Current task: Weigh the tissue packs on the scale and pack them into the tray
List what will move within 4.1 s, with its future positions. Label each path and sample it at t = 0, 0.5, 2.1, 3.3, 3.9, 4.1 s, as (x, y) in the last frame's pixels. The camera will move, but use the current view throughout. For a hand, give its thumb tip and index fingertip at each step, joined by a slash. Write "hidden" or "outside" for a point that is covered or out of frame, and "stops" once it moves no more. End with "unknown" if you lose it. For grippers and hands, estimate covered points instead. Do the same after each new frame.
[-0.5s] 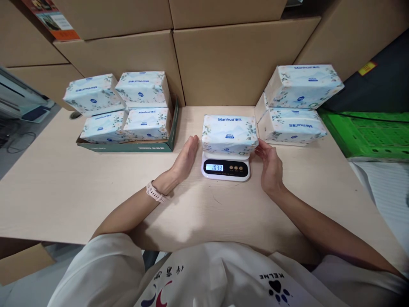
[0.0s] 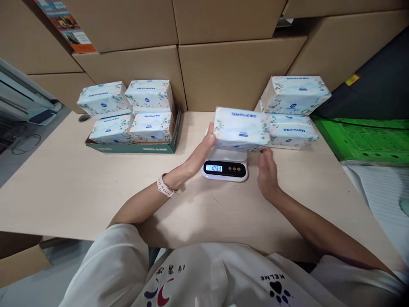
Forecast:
white floral tissue pack: (242, 129) (305, 113) (302, 114) stops
white floral tissue pack: (152, 126) (152, 126) (162, 84) (229, 136) stops
left hand: (212, 130)/(217, 118) (290, 102)/(279, 101) (105, 98)/(124, 84) (198, 130)/(199, 131) (197, 136)/(198, 138) (197, 136)/(198, 138)

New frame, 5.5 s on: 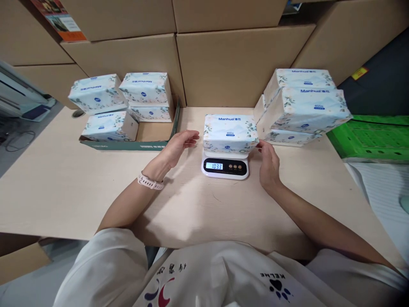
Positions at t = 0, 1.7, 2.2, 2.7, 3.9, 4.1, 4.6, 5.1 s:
white floral tissue pack: (145, 88) (145, 88) (145, 90) (147, 73) (231, 129) stops
left hand: (198, 132)/(199, 135) (232, 62)/(226, 53) unknown
right hand: (266, 144)/(253, 140) (401, 31)/(406, 8) (164, 61)/(160, 80) (169, 59)/(165, 67) (260, 148)/(256, 134) (267, 144)/(257, 135) stops

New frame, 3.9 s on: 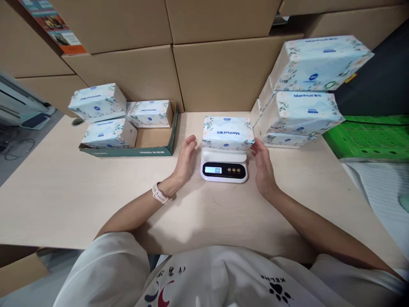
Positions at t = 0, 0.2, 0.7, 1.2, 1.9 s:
left hand: (194, 141)/(194, 138) (188, 142)/(191, 139) stops

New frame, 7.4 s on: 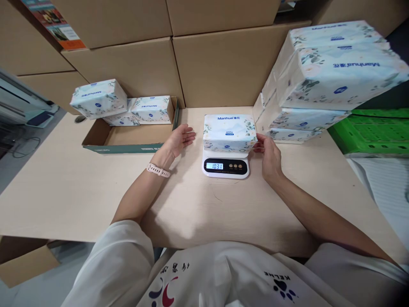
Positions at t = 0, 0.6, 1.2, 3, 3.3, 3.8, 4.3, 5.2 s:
white floral tissue pack: (152, 110) (152, 110) (152, 110) (152, 110) (147, 114) (150, 113) (151, 123) (228, 128)
left hand: (187, 124)/(193, 130) (188, 125)/(192, 130) (188, 125)/(192, 130) (129, 87)/(130, 88) (127, 110)/(122, 115) (133, 112)/(131, 116) unknown
right hand: (266, 136)/(254, 135) (267, 136)/(254, 135) (269, 136)/(254, 135) (266, 51)/(260, 36) (156, 100)/(155, 106) (152, 102)/(155, 111) (151, 106)/(156, 114) (243, 132)/(242, 118)

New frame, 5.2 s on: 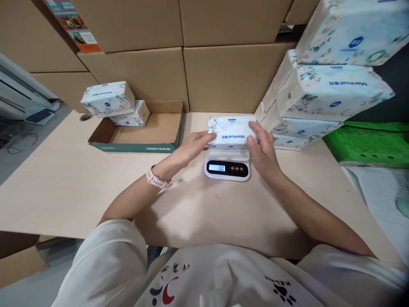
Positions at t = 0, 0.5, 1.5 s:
left hand: (218, 134)/(223, 139) (198, 140)/(200, 140) (197, 141)/(199, 143)
right hand: (247, 136)/(245, 123) (269, 144)/(260, 140) (266, 144)/(256, 142)

